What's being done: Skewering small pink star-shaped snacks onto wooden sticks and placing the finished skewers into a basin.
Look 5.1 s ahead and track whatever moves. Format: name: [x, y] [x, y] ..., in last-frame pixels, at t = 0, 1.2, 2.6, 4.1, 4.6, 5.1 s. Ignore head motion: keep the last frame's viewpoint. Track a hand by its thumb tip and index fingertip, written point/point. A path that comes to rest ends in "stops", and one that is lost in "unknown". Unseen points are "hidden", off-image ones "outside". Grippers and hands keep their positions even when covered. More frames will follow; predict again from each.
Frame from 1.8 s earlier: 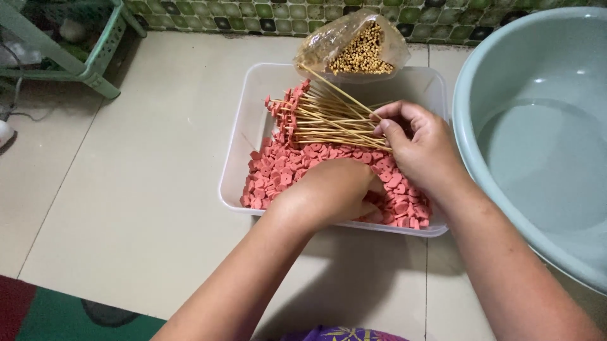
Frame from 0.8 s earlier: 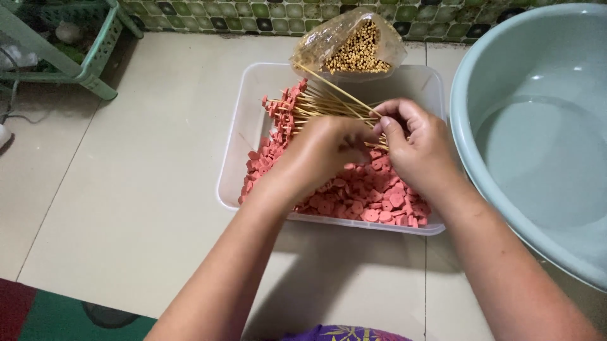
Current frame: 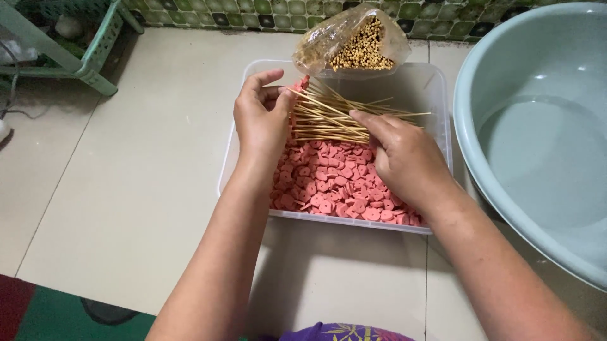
left hand: [289, 96]/[282, 73] [295, 91]/[293, 85] [307, 68]/[302, 44] [302, 65]/[296, 55] [302, 57]/[299, 53] [307, 48]/[298, 49]
right hand: [386, 142]/[353, 118] [383, 140]/[356, 122] [369, 136]/[366, 118] [372, 138]/[363, 124] [374, 137]/[365, 129] [377, 138]/[367, 130]

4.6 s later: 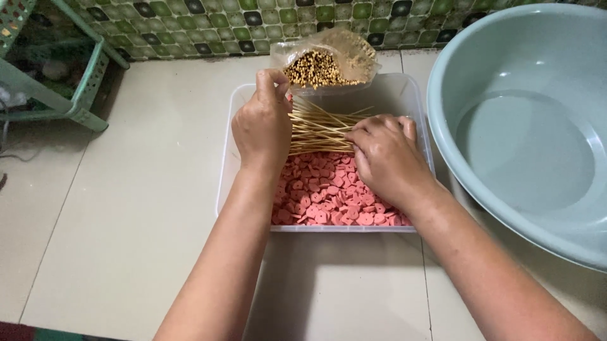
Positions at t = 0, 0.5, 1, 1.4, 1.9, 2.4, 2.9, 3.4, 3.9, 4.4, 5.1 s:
clear plastic tub of pink snacks: [326, 157] [326, 157] [326, 157] [331, 156] [331, 178] stops
plastic bag of wooden sticks: [324, 61] [322, 61] [345, 58] [345, 65] [349, 86] [343, 84] [337, 83] [336, 79] [324, 75] stops
light blue basin: [529, 133] [529, 133] [529, 133] [529, 133] [529, 133] [529, 133] [519, 115] [520, 135] [520, 145] stops
left hand: [283, 84]/[280, 82] [286, 77]/[278, 78] [331, 95]/[336, 2] [320, 59]/[336, 43] [321, 96]/[334, 70] [319, 104]/[332, 70] [306, 89]/[321, 69] [320, 105]/[324, 68] [290, 88]/[292, 103] [327, 157]/[322, 137] [309, 140]/[314, 129]
right hand: [358, 148]/[349, 141] [361, 149]/[350, 142] [312, 228]/[317, 205] [335, 237]/[307, 225] [328, 267]/[300, 254] [449, 131]/[442, 110] [465, 173]/[463, 166] [460, 204]/[475, 189] [360, 170]/[356, 135] [359, 129]/[353, 90] [345, 161]/[340, 137]

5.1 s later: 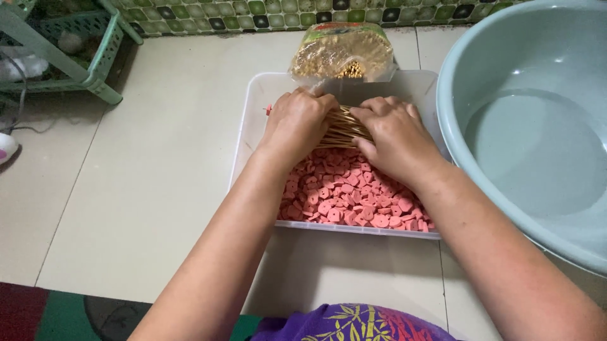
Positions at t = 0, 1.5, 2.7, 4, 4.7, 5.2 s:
bundle of pink-tipped skewers: [341, 127] [349, 119] [339, 111] [324, 116] [321, 121] [320, 122]
left hand: [323, 119]/[328, 108] [331, 124]/[334, 111] [276, 69]/[295, 76] [272, 76]/[288, 76] [286, 81]/[284, 99] [284, 82]/[282, 104]
right hand: [359, 141]/[355, 117] [373, 136]/[370, 125] [377, 117]/[378, 118] [338, 130]/[357, 130] [327, 146]/[349, 144] [330, 144]/[348, 137]

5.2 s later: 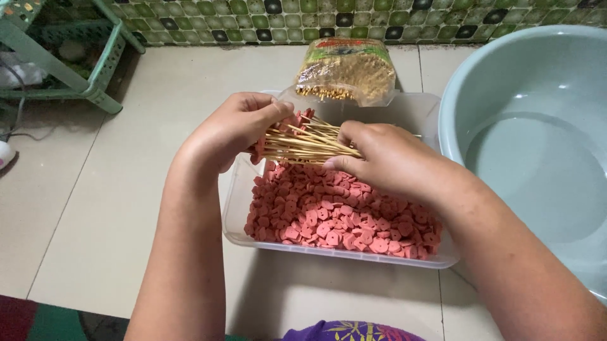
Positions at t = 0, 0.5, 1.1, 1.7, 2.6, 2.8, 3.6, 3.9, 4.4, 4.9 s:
bundle of pink-tipped skewers: [322, 142] [334, 140] [453, 114] outside [540, 185] stops
left hand: [287, 105]/[285, 126] [310, 111]/[304, 129] [430, 79]/[422, 99] outside/[582, 107] [549, 163]/[556, 144] [544, 130]/[560, 117] [325, 180]/[322, 119] [310, 165]/[317, 113] [318, 152]/[316, 122] [326, 119]/[319, 110]
right hand: [332, 167]/[350, 160] [353, 160]/[364, 166] [473, 136]/[491, 145] [597, 159]/outside [578, 189]/[585, 159] [567, 132]/[578, 109] [343, 177]/[340, 125] [367, 164]/[357, 129] [358, 155]/[361, 138] [367, 137]/[366, 135]

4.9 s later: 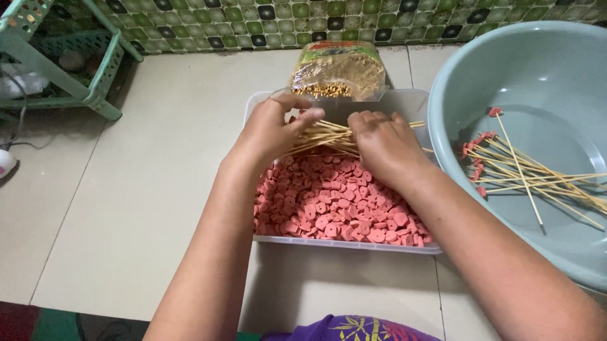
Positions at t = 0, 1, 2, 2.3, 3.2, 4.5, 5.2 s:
bundle of pink-tipped skewers: [334, 135] [325, 124] [371, 123] [457, 106] [529, 164] [527, 176] [527, 176]
bundle of pink-tipped skewers: hidden hidden [367, 142] [367, 142] [367, 142] [323, 137] [326, 134]
left hand: [323, 119]/[316, 111] [228, 69]/[264, 95] [358, 85]/[365, 106] [463, 68]/[457, 87] [510, 145]/[505, 130] [311, 146]/[296, 120] [312, 133]/[294, 108]
right hand: [363, 137]/[363, 135] [344, 134]/[352, 128] [396, 131]/[409, 150] [476, 129]/[488, 139] [551, 170]/[548, 167] [358, 156]/[345, 137] [347, 142]/[346, 137]

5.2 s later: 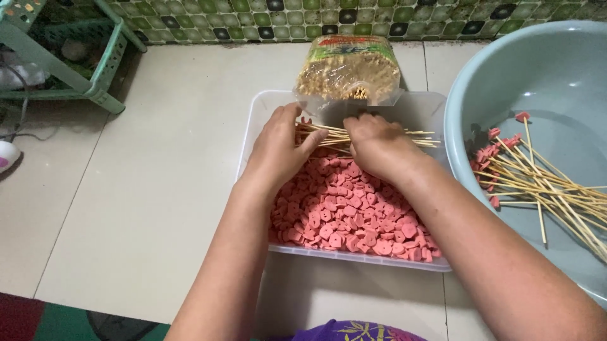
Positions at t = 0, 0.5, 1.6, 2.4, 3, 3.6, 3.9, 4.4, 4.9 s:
bundle of pink-tipped skewers: [337, 136] [335, 137] [318, 136] [471, 98] [577, 137] [558, 183] [549, 185] stops
left hand: [322, 135]/[303, 107] [289, 89]/[293, 94] [276, 90]/[283, 99] [447, 54]/[448, 56] [575, 108]/[565, 87] [545, 157]/[553, 140] [511, 126]/[521, 113] [325, 142]/[327, 137] [320, 143]/[317, 119]
right hand: [358, 144]/[356, 138] [357, 144]/[357, 140] [328, 157]/[340, 157] [501, 132]/[505, 140] [574, 161]/[587, 174] [551, 186]/[558, 171] [532, 124]/[541, 133] [365, 159]/[371, 149] [337, 158]/[342, 128]

